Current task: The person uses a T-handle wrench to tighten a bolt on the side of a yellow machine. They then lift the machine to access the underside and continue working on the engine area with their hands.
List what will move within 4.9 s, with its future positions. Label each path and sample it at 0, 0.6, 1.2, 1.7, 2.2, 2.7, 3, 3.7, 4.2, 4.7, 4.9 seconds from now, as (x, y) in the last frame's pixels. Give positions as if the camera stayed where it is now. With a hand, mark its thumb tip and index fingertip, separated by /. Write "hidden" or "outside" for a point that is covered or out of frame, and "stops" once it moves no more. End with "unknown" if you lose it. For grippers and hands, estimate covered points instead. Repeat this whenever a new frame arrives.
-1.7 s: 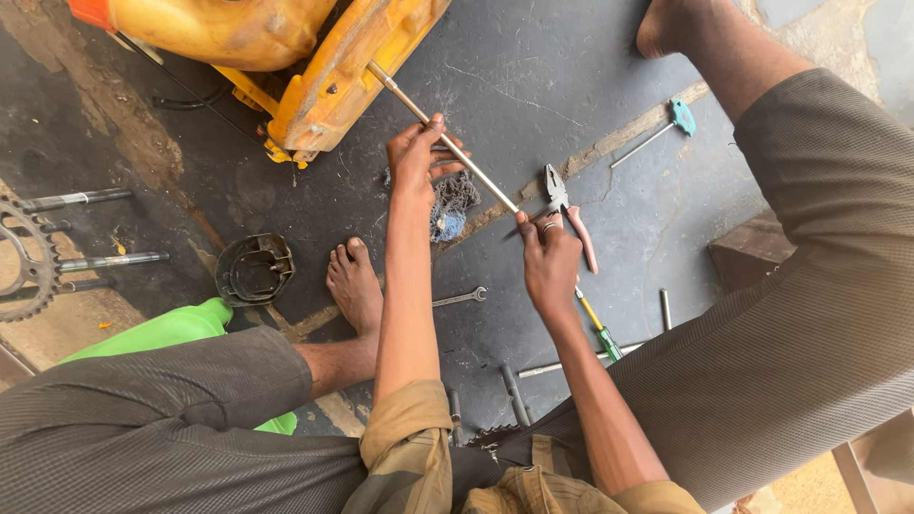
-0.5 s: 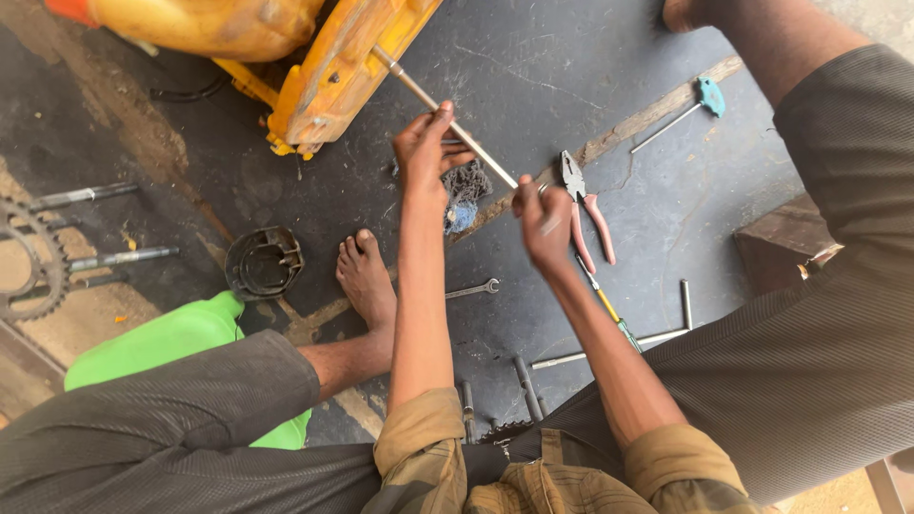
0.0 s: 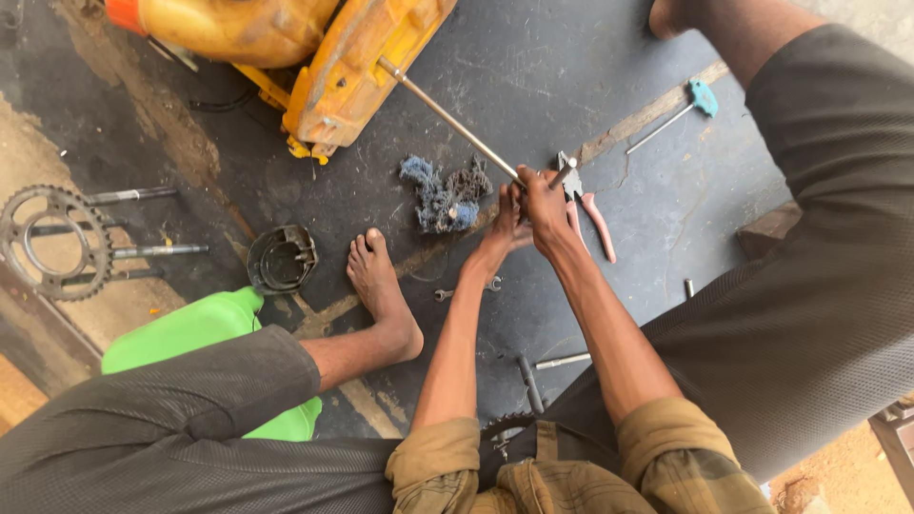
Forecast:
steel T-handle socket wrench: (474, 140) (462, 150) (462, 148) (470, 151) (462, 142) (465, 142) (466, 140) (456, 152) (457, 156) (468, 136) (452, 146)
left hand: (506, 176)/(529, 165) (495, 206)/(498, 249) (489, 199)/(494, 252) (441, 107)/(460, 105) (444, 117)/(462, 108) (443, 126)/(459, 109) (451, 133)/(472, 120) (511, 181)/(524, 199) (512, 183)/(520, 207) (491, 183)/(508, 210) (477, 186)/(489, 225)
right hand: (517, 157)/(515, 190) (506, 168)/(505, 183) (498, 167)/(488, 177) (510, 170)/(496, 198) (503, 185)/(506, 189) (507, 185)/(509, 171) (509, 179)/(510, 171) (484, 195)/(491, 199) (482, 199)/(482, 200) (477, 175)/(469, 182) (470, 176)/(461, 184)

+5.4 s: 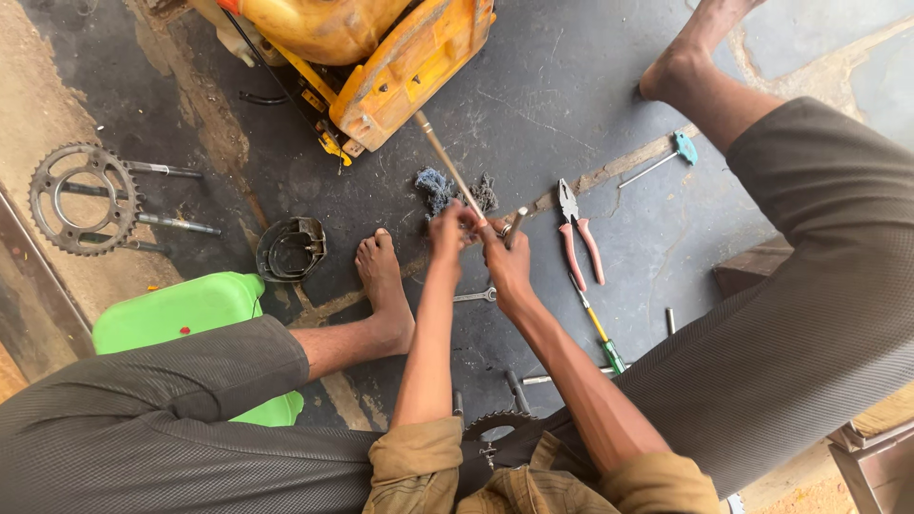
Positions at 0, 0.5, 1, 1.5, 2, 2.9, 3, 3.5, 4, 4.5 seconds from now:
steel T-handle socket wrench: (458, 181) (452, 193) (455, 188) (447, 171) (447, 189) (460, 183) (461, 182) (464, 181) (509, 170) (579, 199)
left hand: (461, 184)/(481, 206) (419, 137)/(441, 133) (419, 131)/(443, 122) (460, 167)/(517, 173) (481, 223)/(494, 230) (481, 184)/(488, 201) (481, 182)/(489, 198) (480, 179)/(488, 198) (516, 167)/(525, 190) (427, 103)/(437, 89)
right hand: (480, 216)/(470, 223) (477, 239)/(484, 231) (481, 238)/(487, 222) (500, 214)/(487, 233) (488, 227)/(480, 240) (507, 268)/(526, 241) (512, 257)/(520, 247) (540, 247)/(552, 226) (544, 240)/(561, 223) (632, 126)/(689, 90)

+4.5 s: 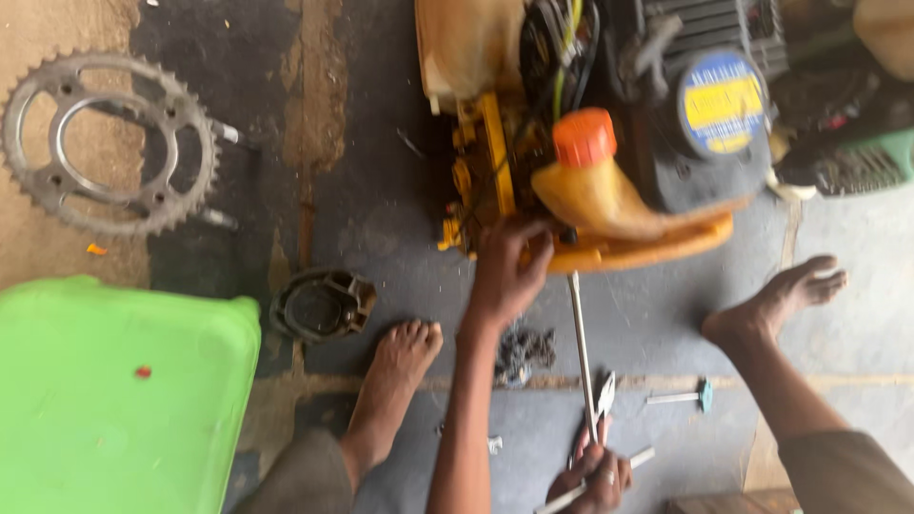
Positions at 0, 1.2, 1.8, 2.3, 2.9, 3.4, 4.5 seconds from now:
steel T-handle socket wrench: (584, 364) (550, 392) (546, 408) (548, 411) (565, 412) (571, 412) (598, 413)
left hand: (543, 235)/(554, 224) (512, 285)/(525, 279) (507, 297)/(519, 294) (512, 292)/(527, 285) (482, 315)/(484, 313) (575, 318)/(574, 314) (594, 308)/(583, 304)
right hand: (666, 341)/(723, 346) (720, 325)/(806, 266) (681, 307)/(814, 274) (706, 260)/(821, 289) (727, 251)/(824, 292) (719, 269)/(835, 290) (703, 298)/(822, 264)

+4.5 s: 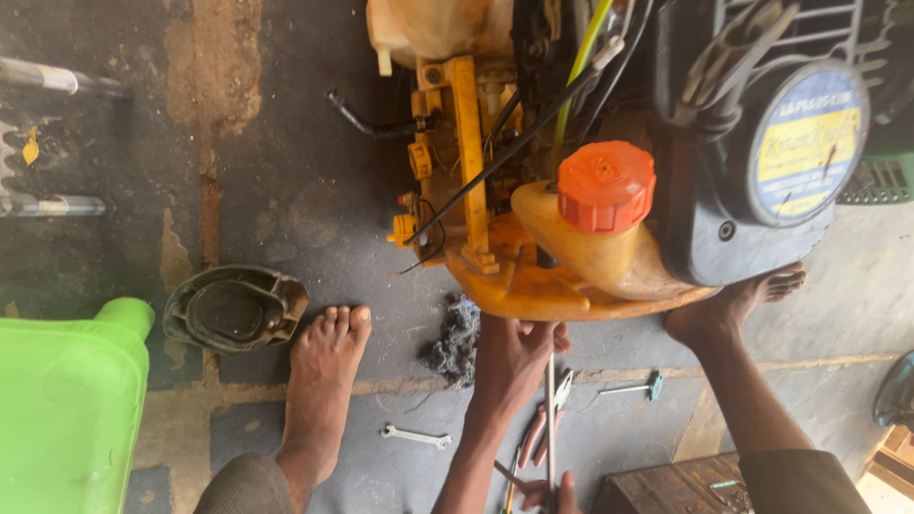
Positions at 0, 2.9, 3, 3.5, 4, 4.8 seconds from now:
steel T-handle socket wrench: (550, 400) (520, 409) (522, 409) (521, 416) (507, 402) (468, 377)
left hand: (560, 306)/(548, 297) (345, 349)/(343, 319) (345, 346)/(341, 319) (349, 340)/(334, 321) (477, 302)/(469, 284) (500, 283)/(480, 255)
right hand: (664, 283)/(784, 260) (674, 277)/(684, 248) (654, 271)/(673, 250) (658, 280)/(667, 249) (673, 289)/(766, 255) (670, 293)/(760, 270)

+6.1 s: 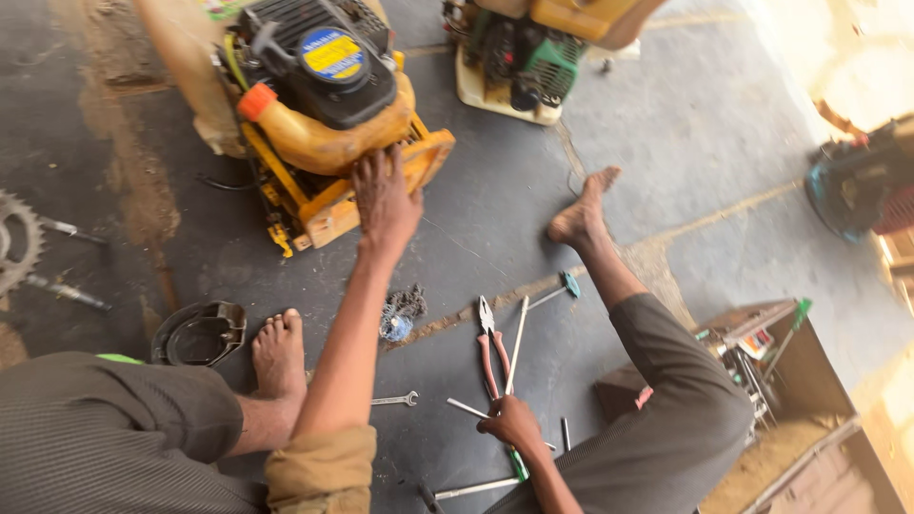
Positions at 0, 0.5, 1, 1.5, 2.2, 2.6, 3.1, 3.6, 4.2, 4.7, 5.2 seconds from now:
steel T-handle socket wrench: (516, 354) (543, 350) (538, 337) (537, 350) stops
yellow knapsack sprayer with black engine: (300, 50) (300, 50) (300, 50) (300, 50) (326, 64) (315, 64) (304, 61) (295, 62) (315, 73) (323, 108) (362, 141)
left hand: (416, 190)/(392, 139) (399, 196)/(388, 146) (411, 195)/(388, 149) (405, 210)/(390, 172) (389, 208)/(389, 182) (375, 215)/(376, 190) (370, 224)/(367, 197) (353, 220)/(357, 192) (369, 267)/(370, 250) (388, 305)/(390, 293) (420, 314)/(418, 297)
right hand: (484, 427)/(495, 418) (550, 434)/(546, 416) (509, 367)/(512, 351) (458, 382)/(438, 350) (445, 370)/(425, 334) (426, 380)/(403, 341) (403, 396)/(382, 351) (403, 364)/(372, 332) (429, 341)/(415, 331) (429, 285)/(401, 254) (419, 152)/(403, 97)

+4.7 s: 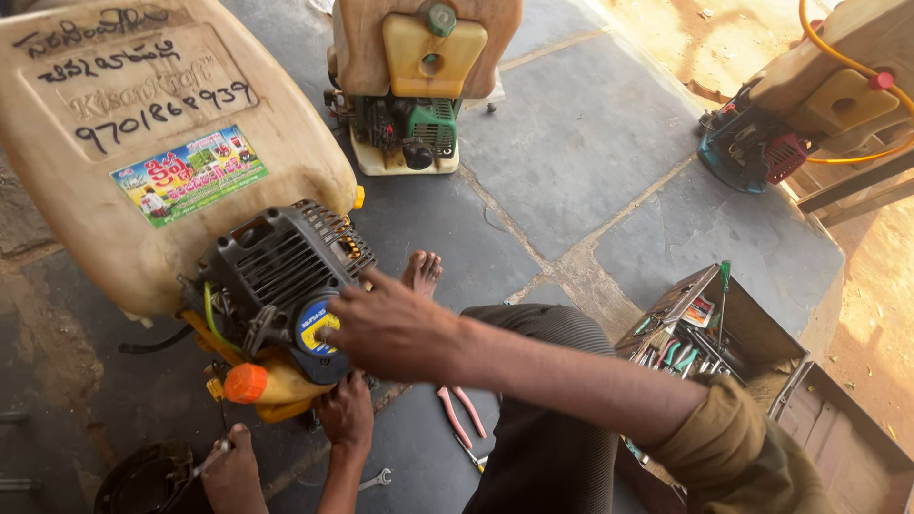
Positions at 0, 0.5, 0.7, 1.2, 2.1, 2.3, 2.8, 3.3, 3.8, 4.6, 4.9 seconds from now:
yellow knapsack sprayer with black engine: (228, 221) (273, 243) (295, 259) (316, 306) (344, 279) (333, 275) (356, 263) (337, 275) (288, 295) (274, 286) (274, 289)
left hand: (354, 379)/(354, 367) (387, 379)/(380, 364) (402, 390)/(386, 368) (392, 402)/(406, 378) (445, 415)/(437, 403) (447, 416)/(436, 402) (385, 460)/(400, 453) (309, 435)/(313, 413) (247, 408)/(239, 409) (231, 379)/(230, 382) (220, 390)/(221, 394)
right hand: (371, 362)/(336, 340) (321, 246)/(292, 202) (326, 229)/(283, 175) (345, 235)/(279, 165) (351, 184)/(348, 156) (352, 175)/(351, 150) (359, 173)/(375, 142) (347, 178)/(319, 84) (320, 222)/(216, 77) (307, 232)/(200, 91) (300, 236)/(198, 97)

